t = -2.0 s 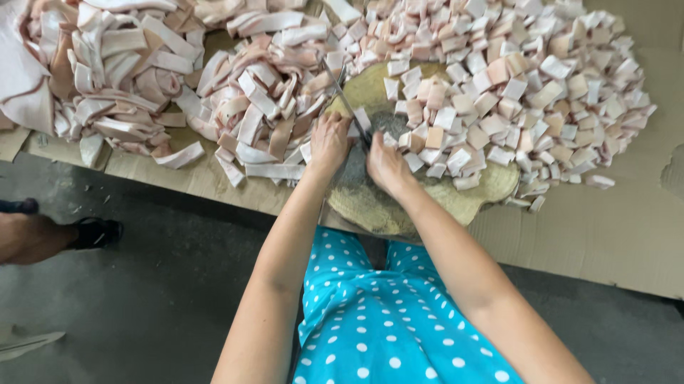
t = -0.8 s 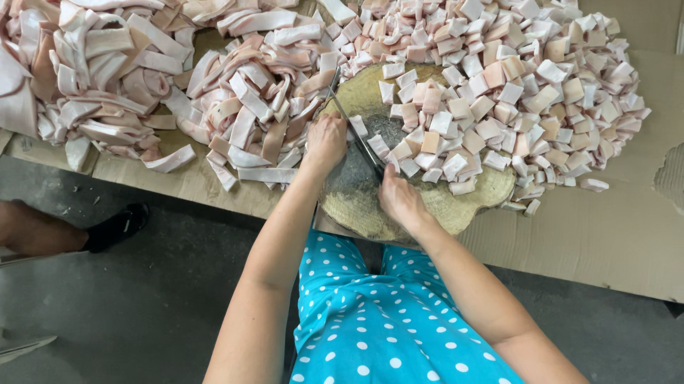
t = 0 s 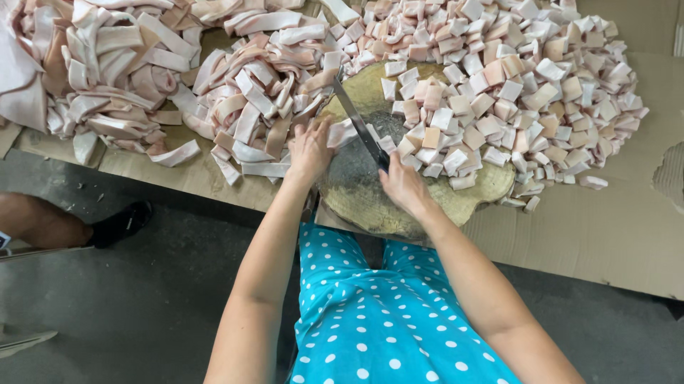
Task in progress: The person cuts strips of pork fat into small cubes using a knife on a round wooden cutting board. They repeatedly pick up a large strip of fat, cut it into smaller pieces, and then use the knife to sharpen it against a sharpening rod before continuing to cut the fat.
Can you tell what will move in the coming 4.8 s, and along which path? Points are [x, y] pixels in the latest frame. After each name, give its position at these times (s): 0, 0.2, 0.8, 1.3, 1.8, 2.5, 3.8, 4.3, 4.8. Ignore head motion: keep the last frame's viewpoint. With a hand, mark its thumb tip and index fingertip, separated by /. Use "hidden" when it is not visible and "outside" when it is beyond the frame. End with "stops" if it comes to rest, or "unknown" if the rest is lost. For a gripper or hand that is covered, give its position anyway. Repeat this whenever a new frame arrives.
black-handled kitchen knife: [360, 126] [374, 127] [368, 147] [346, 106] [362, 131] [365, 160] [365, 127] [361, 165] [346, 140]
pale strip of pork fat: [337, 133] [348, 129] [352, 129] [351, 125] [346, 126] [347, 131] [342, 144] [341, 136] [341, 137]
left hand: [332, 155]/[329, 116] [340, 144]/[341, 119] [344, 131]/[348, 127] [343, 131]/[348, 123] [339, 135]/[341, 118] [341, 141]/[338, 127] [340, 158]/[343, 125] [341, 148]/[335, 131] [335, 148]/[335, 134]
right hand: [381, 172]/[394, 157] [390, 173]/[404, 163] [391, 195]/[402, 184] [375, 151]/[380, 139] [388, 176]/[399, 156] [382, 202]/[398, 195] [382, 177]/[396, 165] [382, 209]/[396, 202] [368, 179]/[380, 170]

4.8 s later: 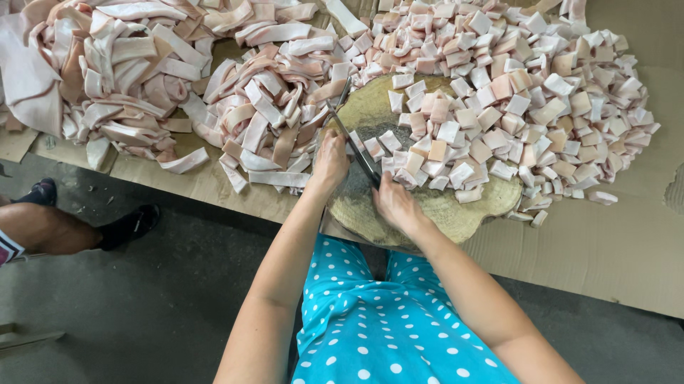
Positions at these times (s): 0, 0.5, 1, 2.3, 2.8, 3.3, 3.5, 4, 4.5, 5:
black-handled kitchen knife: [355, 148] [345, 129] [389, 152] [369, 139] [403, 132] [398, 140] [399, 147] [381, 170] [364, 133] [355, 114]
short strip of pork fat: hidden hidden hidden hidden hidden [367, 121] [357, 146] [362, 135] [362, 138] [357, 131]
left hand: [343, 156]/[343, 141] [350, 153]/[341, 133] [363, 146]/[353, 127] [307, 91]/[309, 82] [319, 94]/[317, 99] [349, 122]/[354, 122] [333, 140]/[338, 137] [354, 141]/[354, 136] [354, 144]/[359, 136] [352, 136]/[354, 126]
right hand: [376, 188]/[388, 178] [366, 168]/[379, 158] [404, 195]/[418, 188] [382, 180]/[396, 173] [413, 173]/[428, 168] [406, 180]/[421, 176] [407, 188]/[421, 182] [397, 213]/[409, 209] [381, 175]/[394, 170] [371, 152]/[383, 148]

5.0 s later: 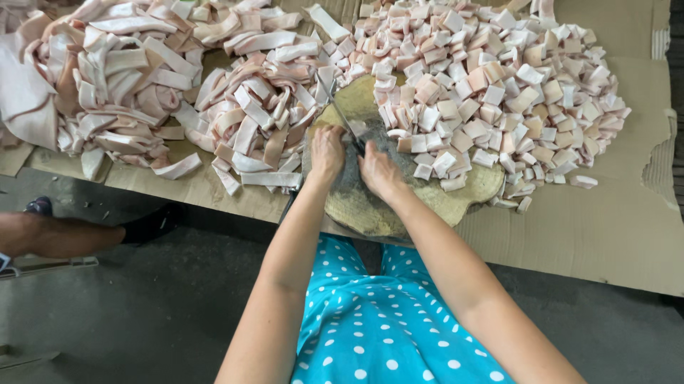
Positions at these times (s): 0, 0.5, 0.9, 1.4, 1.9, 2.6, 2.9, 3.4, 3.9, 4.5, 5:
black-handled kitchen knife: [343, 117] [375, 139] [364, 157] [358, 155] [337, 129] [356, 136] [373, 127] [374, 126] [373, 130] [370, 162] [348, 127]
tan-skinned strip of pork fat: hidden hidden hidden hidden hidden hidden [303, 120] [304, 120] [344, 140] [347, 134] [348, 134]
left hand: [341, 138]/[343, 129] [333, 141]/[323, 129] [334, 145]/[335, 130] [336, 139]/[339, 141] [335, 143]/[338, 137] [316, 125]/[322, 115] [297, 128]/[294, 117] [297, 120]/[296, 120] [332, 157]/[337, 139] [345, 132]/[342, 134] [348, 147]/[347, 136]
right hand: [360, 152]/[372, 148] [392, 183]/[405, 177] [385, 198]/[397, 190] [379, 197]/[392, 188] [360, 154]/[364, 150] [375, 176]/[388, 174] [382, 169]/[396, 166] [387, 168]/[403, 165] [387, 170]/[401, 168] [389, 203]/[404, 194] [368, 167]/[380, 162]

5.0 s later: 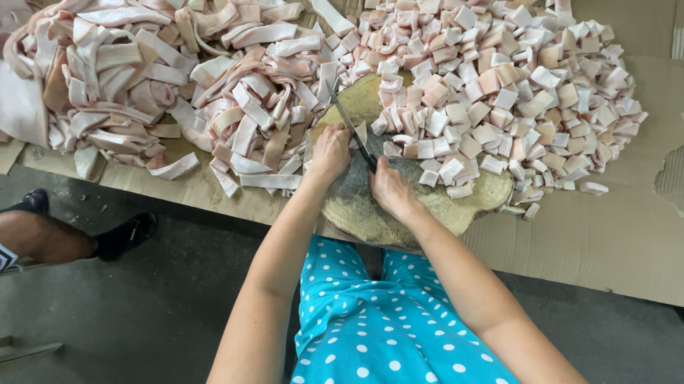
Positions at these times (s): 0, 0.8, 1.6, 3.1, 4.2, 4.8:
black-handled kitchen knife: [352, 129] [380, 135] [354, 135] [366, 164] [373, 147] [347, 155]
tan-skinned strip of pork fat: [352, 137] [345, 144] [349, 136] [347, 139] [337, 145] [340, 146]
left hand: [351, 150]/[350, 138] [346, 158]/[340, 140] [343, 147]/[343, 140] [334, 142]/[339, 138] [337, 158]/[330, 143] [333, 154]/[333, 144]
right hand: [372, 171]/[384, 166] [396, 183]/[411, 179] [376, 176]/[388, 170] [387, 206]/[402, 202] [395, 191]/[406, 189] [371, 194]/[382, 185]

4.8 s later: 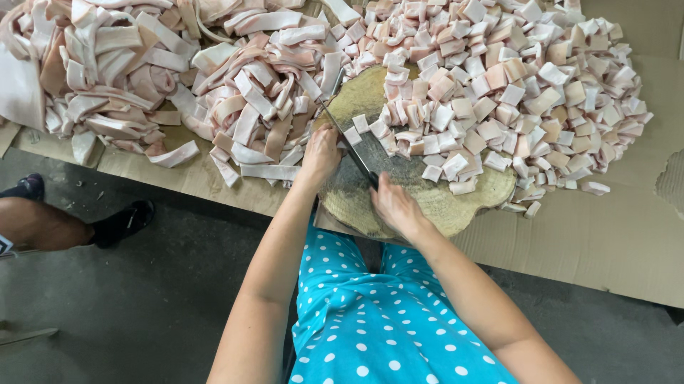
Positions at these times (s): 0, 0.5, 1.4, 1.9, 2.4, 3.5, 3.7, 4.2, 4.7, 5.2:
black-handled kitchen knife: [352, 149] [342, 128] [475, 117] [496, 130] [506, 98] [511, 135] [529, 132] [586, 124] [586, 110] [420, 134]
heap of pork fat cubes: [502, 93] [502, 93] [507, 90] [509, 82] [503, 88] [525, 76] [530, 69] [517, 68] [507, 70] [516, 58]
left hand: [337, 148]/[337, 138] [344, 147]/[335, 127] [429, 174]/[399, 110] [450, 127]/[452, 72] [473, 77]/[464, 64] [470, 212]/[467, 149] [474, 152]/[508, 117] [552, 124]/[559, 78] [525, 118]/[555, 78] [376, 121]/[358, 75]
right hand: [374, 189]/[385, 181] [365, 165]/[378, 159] [468, 175]/[485, 172] [476, 179]/[489, 178] [504, 128]/[514, 127] [505, 182]/[518, 179] [515, 180]/[529, 180] [560, 166]/[576, 167] [560, 156]/[574, 157] [435, 175]/[445, 170]

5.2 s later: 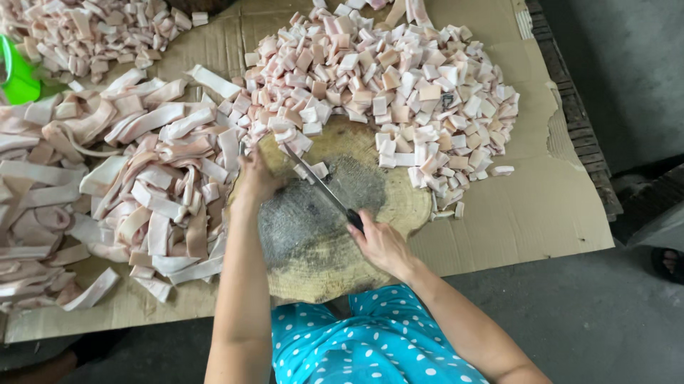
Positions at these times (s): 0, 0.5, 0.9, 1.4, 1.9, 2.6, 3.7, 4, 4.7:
black-handled kitchen knife: [325, 189] [382, 114] [312, 171] [314, 158] [312, 179] [308, 199] [268, 176] [291, 187] [285, 211]
long strip of pork fat: hidden hidden hidden [184, 197] [202, 204] [275, 198] [264, 207] [266, 209] [269, 201]
left hand: [284, 181]/[250, 143] [349, 116]/[356, 91] [271, 168]/[277, 155] [183, 211]/[182, 203] [196, 208]/[203, 199] [278, 204]/[265, 178] [282, 199]/[281, 197] [282, 221]/[264, 184] [265, 202]/[267, 205]
right hand: [352, 225]/[361, 215] [398, 157]/[406, 151] [336, 204]/[346, 198] [334, 198]/[346, 194] [335, 216]/[346, 212] [335, 240]/[348, 232] [302, 212]/[314, 206] [319, 222]/[332, 216] [321, 250]/[332, 237]

